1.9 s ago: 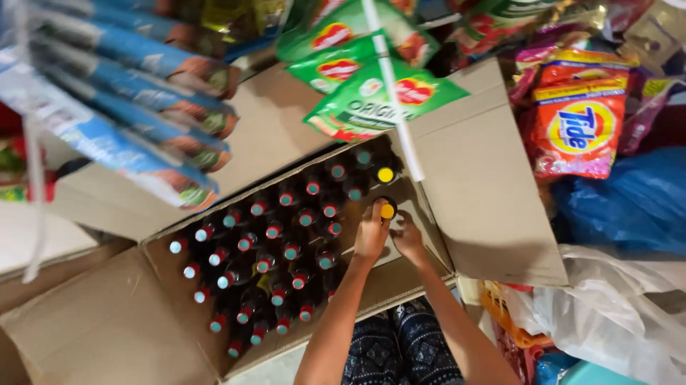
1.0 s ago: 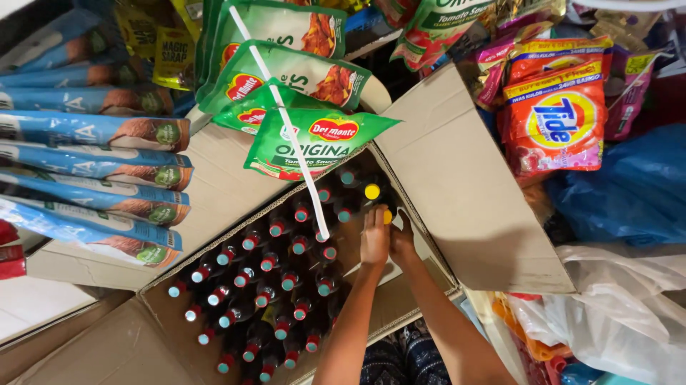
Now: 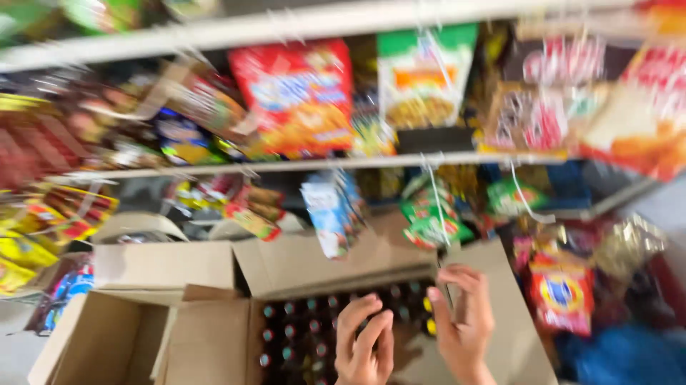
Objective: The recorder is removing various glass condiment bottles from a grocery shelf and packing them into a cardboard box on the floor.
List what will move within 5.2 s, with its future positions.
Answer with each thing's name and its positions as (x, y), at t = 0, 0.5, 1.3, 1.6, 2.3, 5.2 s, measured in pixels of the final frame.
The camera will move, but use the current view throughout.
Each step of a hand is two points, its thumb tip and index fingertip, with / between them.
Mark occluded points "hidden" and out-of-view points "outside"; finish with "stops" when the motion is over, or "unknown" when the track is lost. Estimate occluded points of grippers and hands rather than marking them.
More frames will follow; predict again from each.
red-capped dark bottle with red label: hidden outside outside outside outside (405, 319)
red-capped dark bottle with red and yellow label: hidden outside outside outside outside (678, 362)
left hand: (389, 316)/(389, 311) (300, 263)/(287, 263) outside outside outside (362, 279)/(375, 221)
right hand: (434, 289)/(443, 274) (496, 191)/(517, 173) outside outside outside (659, 305)/(684, 280)

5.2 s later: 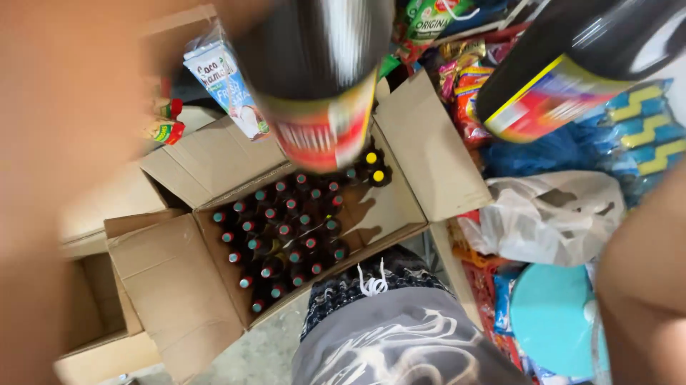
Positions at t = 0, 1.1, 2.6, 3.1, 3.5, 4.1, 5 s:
red-capped dark bottle with red label: (316, 80) (370, 178) (337, 179) (337, 179) (345, 177) hidden hidden
red-capped dark bottle with red and yellow label: (573, 70) (397, 182) (360, 177) (359, 177) (363, 173) hidden hidden
left hand: (267, 64)/outside (370, 180)/(370, 165) (339, 192)/(340, 179) (339, 190)/(340, 181) (348, 195)/(347, 180) (411, 132)/(407, 123) outside
right hand: (565, 48)/(589, 16) (390, 188)/(399, 173) (359, 183)/(358, 171) (360, 184)/(356, 171) (365, 189)/(366, 170) (482, 118)/(509, 108) unknown

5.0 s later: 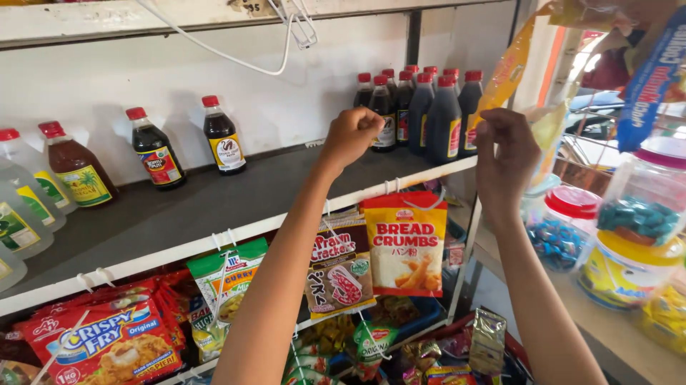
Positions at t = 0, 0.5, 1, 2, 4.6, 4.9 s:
Silver Swan bottle with yellow label: (383, 118) (383, 118) (379, 122) (334, 138) outside outside
Silver Swan bottle with yellow label: (363, 94) (363, 94) (363, 94) (369, 122) hidden outside
left hand: (383, 121)/(381, 124) (380, 117)/(377, 113) (375, 116)/(363, 104) (329, 112)/(322, 110) (226, 340)/(232, 341) outside
right hand: (482, 124)/(484, 117) (387, 96)/(390, 88) (376, 94)/(377, 78) (368, 102)/(364, 82) unknown

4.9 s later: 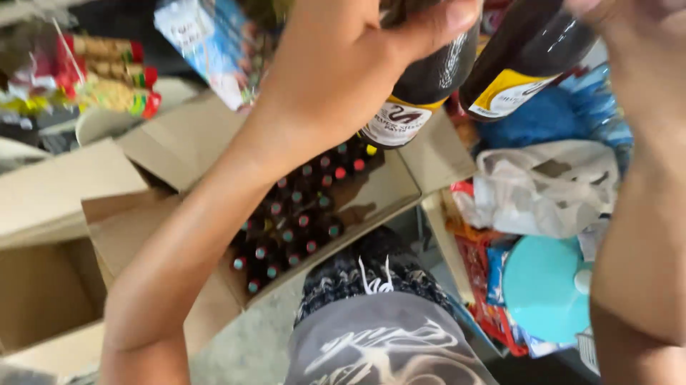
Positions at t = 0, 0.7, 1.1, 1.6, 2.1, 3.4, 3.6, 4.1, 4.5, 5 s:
Silver Swan bottle with yellow label: (413, 91) (351, 150) (346, 163) (339, 162) (342, 160) (351, 190) stops
Silver Swan bottle with yellow label: (522, 64) (398, 144) (389, 153) (375, 156) (370, 158) (358, 152) (358, 152) (359, 152) (367, 181) (367, 181)
left hand: (459, 38)/(451, 24) (358, 146)/(348, 132) (349, 166)/(345, 153) (337, 168)/(338, 156) (340, 163)/(340, 152) (320, 163)/(322, 152) (324, 165)/(324, 151) (328, 159)/(326, 145) (344, 189)/(346, 173) (336, 197)/(338, 187)
right hand: (610, 72)/(625, 61) (397, 147)/(407, 128) (387, 156)/(394, 140) (373, 161)/(378, 146) (370, 164)/(372, 152) (361, 156)/(358, 145) (361, 156)/(357, 144) (360, 157)/(356, 141) (364, 169)/(363, 148) (376, 187)/(383, 171)

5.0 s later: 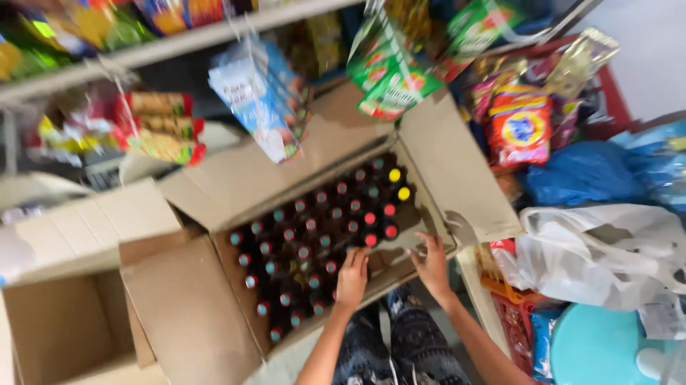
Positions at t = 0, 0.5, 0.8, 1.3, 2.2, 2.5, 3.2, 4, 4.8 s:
left hand: (366, 260)/(368, 250) (398, 259)/(401, 244) (469, 241)/(486, 219) unknown
right hand: (408, 250)/(416, 233) (434, 245)/(455, 222) (560, 208)/(627, 172) unknown

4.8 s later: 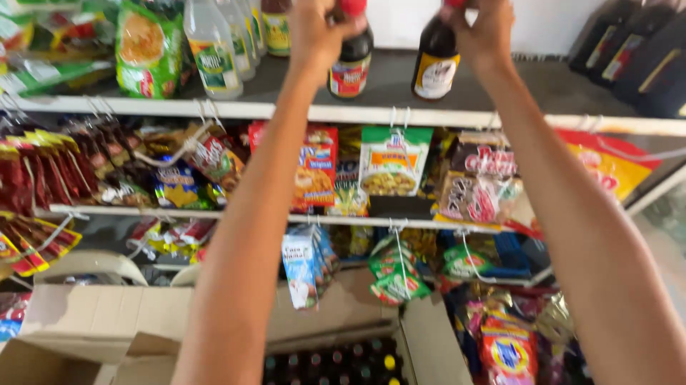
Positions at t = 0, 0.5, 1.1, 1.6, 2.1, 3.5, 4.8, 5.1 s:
small Datu Puti bottle with red label: (349, 56) (352, 187) (355, 355) outside outside outside hidden hidden
small Silver Swan bottle with yellow label: (437, 57) (439, 168) (440, 338) (407, 378) (400, 370) (390, 375) hidden hidden

